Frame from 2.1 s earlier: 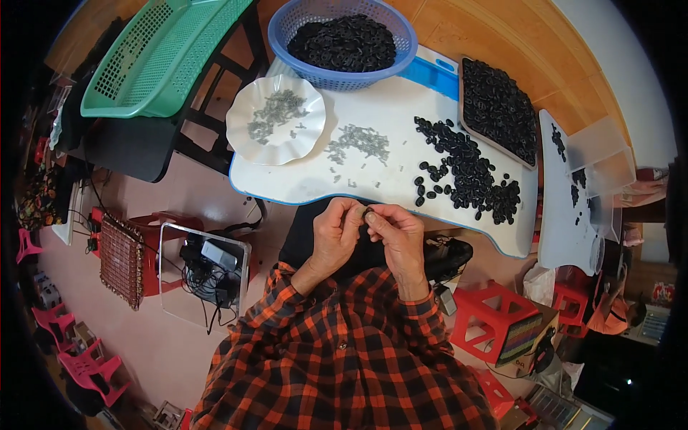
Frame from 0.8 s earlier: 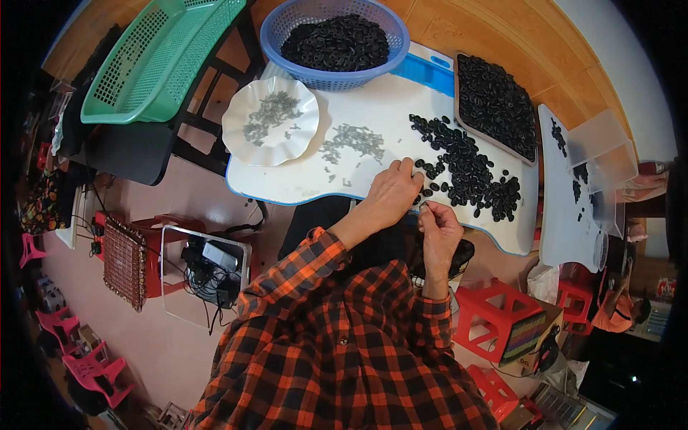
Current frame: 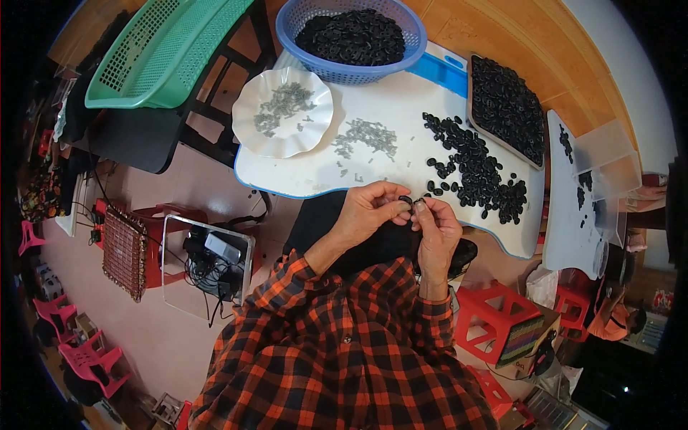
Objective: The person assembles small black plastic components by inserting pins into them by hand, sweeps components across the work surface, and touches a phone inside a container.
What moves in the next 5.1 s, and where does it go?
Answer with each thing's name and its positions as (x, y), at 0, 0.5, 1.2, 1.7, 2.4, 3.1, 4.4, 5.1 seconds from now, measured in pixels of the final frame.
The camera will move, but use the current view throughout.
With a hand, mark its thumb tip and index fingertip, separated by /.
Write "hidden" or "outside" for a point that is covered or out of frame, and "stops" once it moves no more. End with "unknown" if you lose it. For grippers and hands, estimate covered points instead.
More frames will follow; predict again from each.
small black oval plastic component: (405, 200) (394, 206) (384, 206) (380, 208) (377, 207) (378, 207) (378, 211) (379, 214)
small metal pin: (419, 201) (408, 203) (395, 204) (391, 205) (387, 209) (388, 210) hidden hidden
left hand: (402, 203)/(407, 193) (390, 212)/(394, 196) (384, 219)/(390, 197) (382, 218)/(389, 198) (376, 218)/(383, 198) (377, 217)/(385, 197) (377, 220)/(384, 203) (379, 225)/(387, 206)
right hand: (423, 205)/(422, 201) (411, 209)/(412, 205) (399, 210)/(400, 205) (397, 212)/(397, 207) (393, 214)/(394, 211) (393, 214)/(395, 209) (389, 214)/(390, 213) (390, 218)/(390, 215)

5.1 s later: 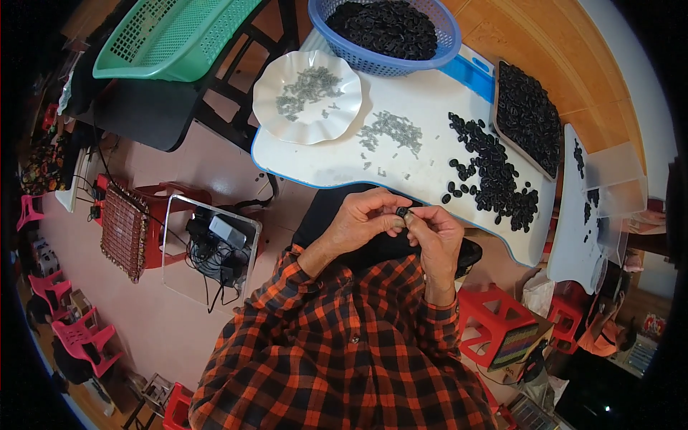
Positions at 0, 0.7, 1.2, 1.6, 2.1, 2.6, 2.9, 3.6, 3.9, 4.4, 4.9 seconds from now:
small black oval plastic component: (402, 212) (400, 213) (399, 214) (398, 213) (397, 214) (396, 211) (398, 217) (397, 220) stops
left hand: (399, 222)/(408, 204) (398, 221)/(404, 205) (395, 222)/(404, 205) (395, 222)/(403, 205) (396, 224)/(403, 205) (394, 220)/(399, 204) (396, 224)/(401, 210) (396, 228)/(402, 212) (396, 229)/(401, 215) (394, 232)/(400, 220) (397, 235)/(403, 221)
right hand: (411, 216)/(411, 214) (411, 216)/(407, 214) (409, 215)/(404, 216) (410, 217)/(403, 215) (409, 216)/(403, 217) (407, 213)/(403, 214) (409, 218)/(408, 219) (405, 221)/(406, 222) stops

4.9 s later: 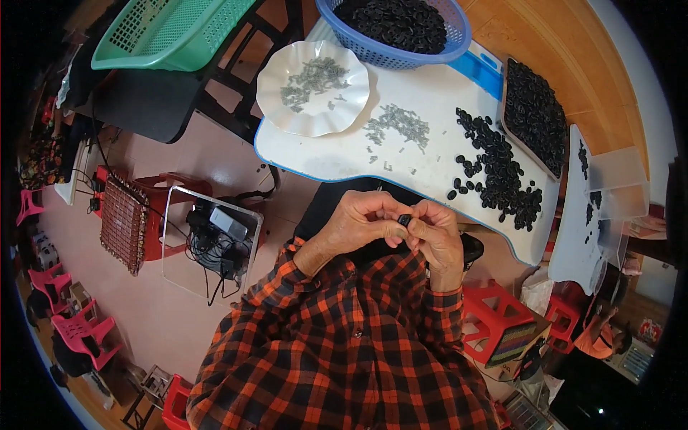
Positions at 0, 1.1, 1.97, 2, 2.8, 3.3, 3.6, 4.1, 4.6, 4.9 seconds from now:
small black oval plastic component: (405, 219) (403, 212) (418, 219) (417, 220) (416, 225) (413, 219) (402, 89) hidden hidden hidden
left hand: (403, 231)/(410, 216) (409, 220)/(413, 208) (412, 230)/(424, 212) (412, 232)/(424, 214) (416, 237)/(425, 217) (410, 228)/(419, 210) (406, 102)/(402, 83) (372, 147)/(373, 136) (337, 218)/(337, 213) (336, 213)/(336, 208)
right hand: (412, 219)/(412, 221) (416, 214)/(412, 217) (431, 221)/(424, 224) (430, 222)/(424, 225) (431, 229)/(425, 232) (429, 221)/(422, 225) (430, 219)/(424, 221) (462, 219)/(456, 223) (455, 208)/(464, 206) (450, 205)/(462, 204)

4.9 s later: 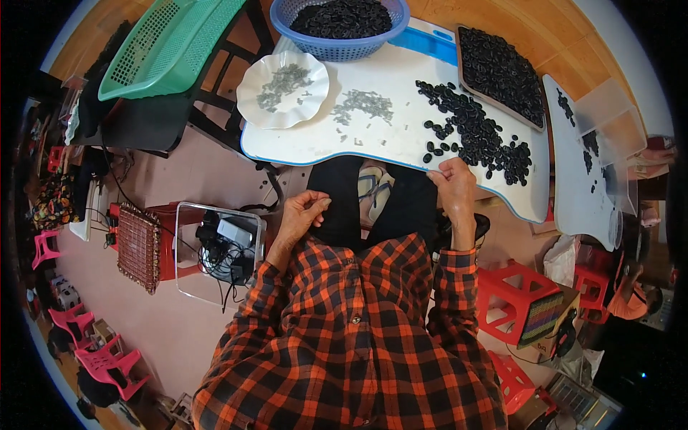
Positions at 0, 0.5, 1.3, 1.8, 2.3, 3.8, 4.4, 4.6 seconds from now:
left hand: (327, 201)/(327, 198) (333, 198)/(335, 195) (312, 205)/(313, 203) (317, 203)/(317, 202) (330, 178)/(323, 168) (351, 207)/(349, 202) (351, 219)/(351, 212) (351, 223)/(353, 214)

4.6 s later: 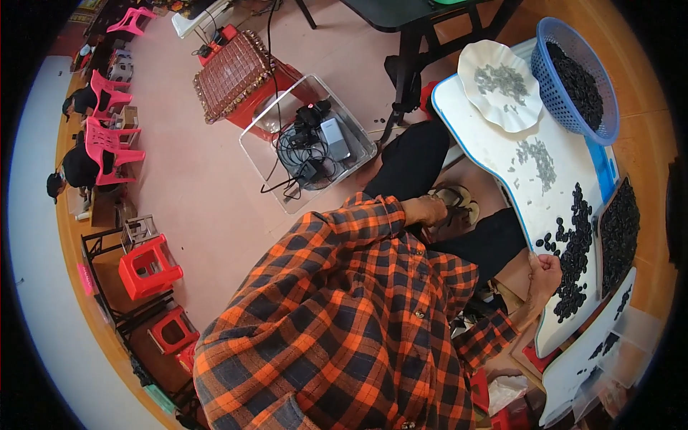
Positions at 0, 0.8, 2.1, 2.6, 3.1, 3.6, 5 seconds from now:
left hand: (429, 221)/(435, 216) (433, 217)/(437, 210) (458, 226)/(465, 220) (463, 225)/(467, 219) (468, 228)/(471, 222) (471, 226)/(472, 218) (460, 224)/(464, 218)
right hand: (533, 254)/(539, 258) (537, 255)/(542, 261) (535, 258)/(541, 262) (535, 261)/(541, 267) (538, 269)/(543, 274) (540, 270)/(544, 277) (547, 266)/(550, 272)

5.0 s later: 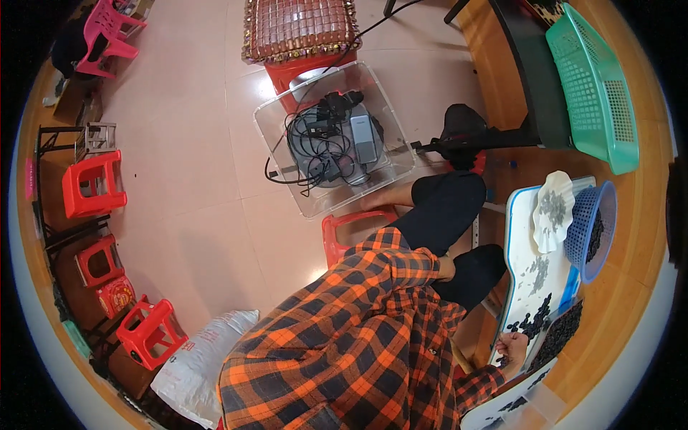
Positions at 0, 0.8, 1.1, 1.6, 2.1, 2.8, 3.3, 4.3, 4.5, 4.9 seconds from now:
left hand: (449, 276)/(452, 271) (435, 266)/(439, 262) (437, 265)/(437, 259) (474, 249)/(477, 241) (418, 180)/(399, 159) (418, 183)/(397, 163) (443, 213)/(437, 184) (430, 189)/(402, 163) (432, 191)/(404, 164) (438, 196)/(415, 168)
right hand: (502, 334)/(503, 339) (499, 331)/(499, 336) (499, 326)/(498, 331) (499, 323)/(499, 328) (501, 321)/(500, 328) (500, 319)/(501, 324) (498, 317)/(498, 322) (495, 321)/(497, 325) stops

